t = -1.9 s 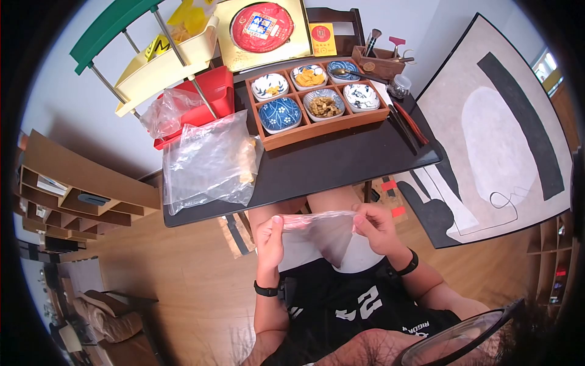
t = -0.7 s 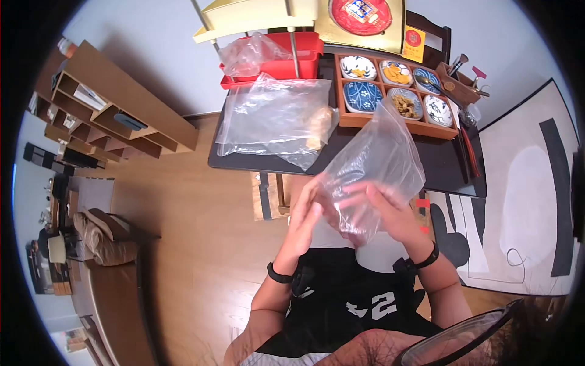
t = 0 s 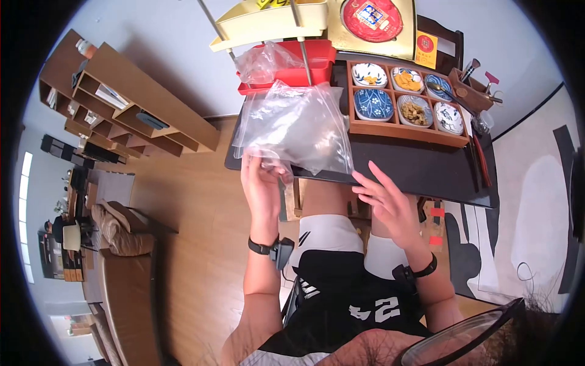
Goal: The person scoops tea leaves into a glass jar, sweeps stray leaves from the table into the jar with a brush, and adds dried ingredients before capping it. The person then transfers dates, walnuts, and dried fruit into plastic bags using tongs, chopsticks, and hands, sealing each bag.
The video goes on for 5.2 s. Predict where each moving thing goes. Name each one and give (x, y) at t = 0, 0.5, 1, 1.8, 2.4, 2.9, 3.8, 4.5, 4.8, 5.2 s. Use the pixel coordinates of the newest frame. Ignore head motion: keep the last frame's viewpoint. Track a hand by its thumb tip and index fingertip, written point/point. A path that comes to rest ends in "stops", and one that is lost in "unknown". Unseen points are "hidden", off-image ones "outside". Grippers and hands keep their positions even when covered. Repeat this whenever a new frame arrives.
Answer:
clear zip bag of red dates: (294, 130) (284, 117) (279, 114) (270, 95) (278, 94) (278, 80) (306, 93) stops
clear zip bag for walnuts: hidden hidden hidden hidden hidden hidden (274, 129) (260, 81) (206, 64) (352, 128)
left hand: (259, 154)/(263, 150) (254, 137)/(267, 127) (258, 138)/(242, 125) (257, 81)/(271, 77) (257, 74)/(267, 65) (255, 67)/(259, 51) (245, 123)/(240, 126) (220, 76)/(229, 71) (169, 85)/(186, 82) (381, 133)/(374, 124)
right hand: (372, 207)/(372, 165) (400, 222)/(398, 196) (393, 219)/(388, 199) (400, 216)/(392, 204) (391, 217)/(382, 206) (396, 217)/(387, 208) (396, 216)/(386, 208) (395, 233)/(390, 225) (436, 228)/(435, 219) (508, 236)/(506, 225)

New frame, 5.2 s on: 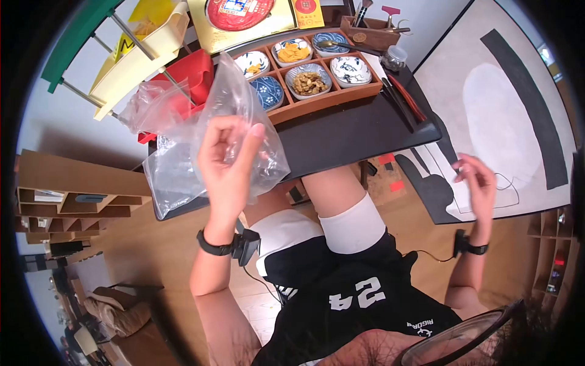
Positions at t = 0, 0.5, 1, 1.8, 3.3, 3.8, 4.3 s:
clear zip bag for walnuts: (242, 133) (265, 147) (279, 147) (277, 146) (307, 191) (340, 203) (328, 209)
dark wooden tongs: (397, 106) (397, 106) (397, 106) (402, 95) (358, 164) (372, 144) (366, 158)
left hand: (259, 133)/(248, 127) (301, 144)/(302, 124) (308, 134)/(306, 126) (315, 137)/(307, 139) (275, 181)/(271, 178) (329, 216)/(341, 194) (293, 230)/(287, 226)
right hand: (465, 166)/(459, 155) (561, 144)/(557, 130) (410, 96)/(417, 96) (401, 89)/(413, 96) (363, 176)/(366, 171) (377, 143)/(370, 154) (365, 169)/(370, 164)

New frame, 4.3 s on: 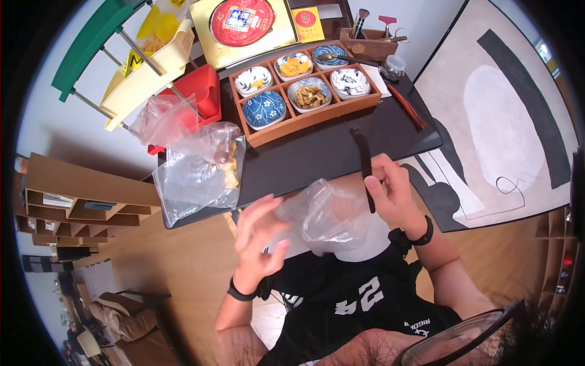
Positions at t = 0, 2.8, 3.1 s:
clear zip bag for walnuts: (329, 218) (377, 203) (381, 206)
dark wooden tongs: (366, 167) (385, 159) (388, 160)
right hand: (364, 178)/(369, 173) (382, 168)/(383, 167) (385, 169)/(387, 167)

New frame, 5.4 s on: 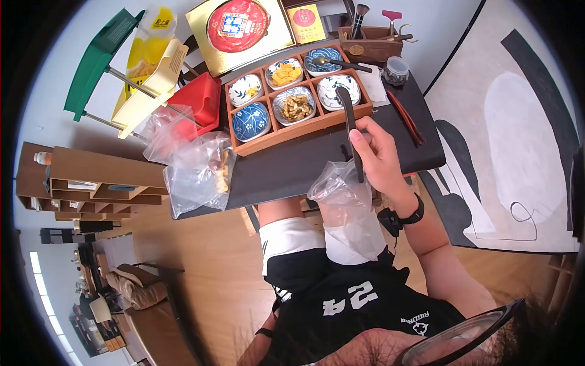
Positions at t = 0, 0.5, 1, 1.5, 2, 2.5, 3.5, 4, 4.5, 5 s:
clear zip bag for walnuts: (347, 206) (341, 209) (331, 211) (298, 222) (293, 234) (264, 188) (272, 184) (275, 186) (276, 183) (277, 180)
dark wooden tongs: (353, 133) (345, 137) (334, 139) (308, 162) (318, 164) (328, 98) (342, 59) (348, 39) (283, 54) (287, 61)
right hand: (350, 133)/(353, 140) (343, 137)/(346, 145) (333, 139)/(336, 146) (309, 169)/(310, 170) (317, 171)/(324, 168) (330, 108)/(329, 108) unknown

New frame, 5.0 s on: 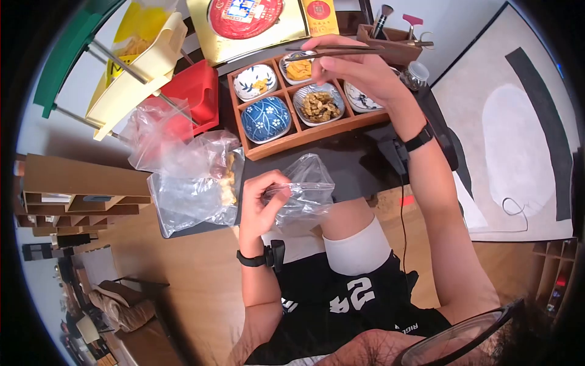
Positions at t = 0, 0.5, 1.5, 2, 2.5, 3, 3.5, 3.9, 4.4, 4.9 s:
dark wooden tongs: (336, 52) (325, 38) (301, 9) (317, 32) (329, 51) (338, 66) (327, 78) (321, 121) (336, 74) (330, 79)

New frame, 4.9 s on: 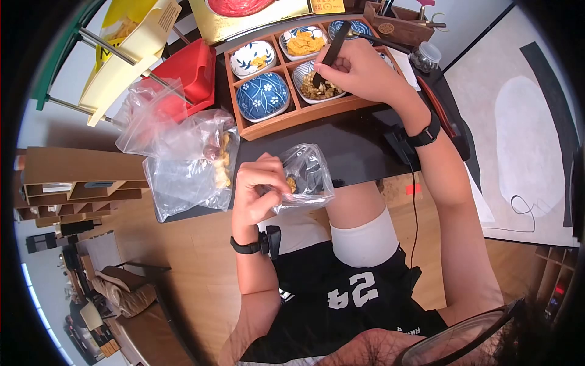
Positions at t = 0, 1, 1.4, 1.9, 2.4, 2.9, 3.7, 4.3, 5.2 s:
dark wooden tongs: (332, 53) (341, 39) (332, 51) (335, 45) (330, 48) (327, 48) (321, 55) (325, 48) (327, 47)
right hand: (318, 70)/(322, 66) (318, 49)/(313, 43) (314, 65)/(314, 58) (315, 58)/(320, 57) (313, 63)/(320, 60) (314, 63)/(315, 57) (312, 71)/(312, 64) (314, 61)/(315, 53) (312, 61)/(312, 54)

